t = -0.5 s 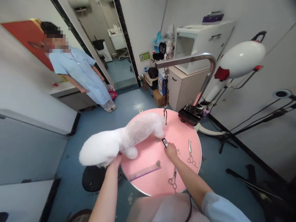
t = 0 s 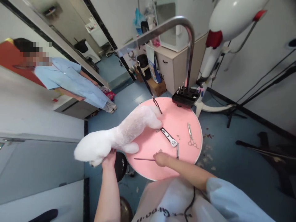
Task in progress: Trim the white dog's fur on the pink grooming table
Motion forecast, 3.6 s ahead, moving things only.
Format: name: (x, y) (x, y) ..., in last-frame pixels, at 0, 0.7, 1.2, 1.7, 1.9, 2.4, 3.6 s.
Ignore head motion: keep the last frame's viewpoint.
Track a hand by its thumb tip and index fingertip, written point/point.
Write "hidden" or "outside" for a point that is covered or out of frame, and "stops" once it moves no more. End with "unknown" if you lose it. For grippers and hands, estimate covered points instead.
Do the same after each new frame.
purple grooming comb: (148, 159) (152, 122) (155, 159) stops
silver grooming scissors: (178, 153) (178, 153) (178, 153) (178, 162) (161, 146) (144, 131) (153, 126)
right hand: (157, 160)/(157, 160) (148, 132)/(146, 133) (161, 163)/(161, 165) (170, 159)/(169, 164) (154, 147)/(153, 151) (144, 137)/(145, 134) (150, 134)/(151, 131)

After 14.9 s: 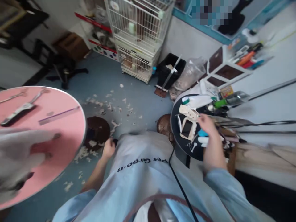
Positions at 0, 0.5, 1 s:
fluffy white dog: (18, 157) (18, 157) outside

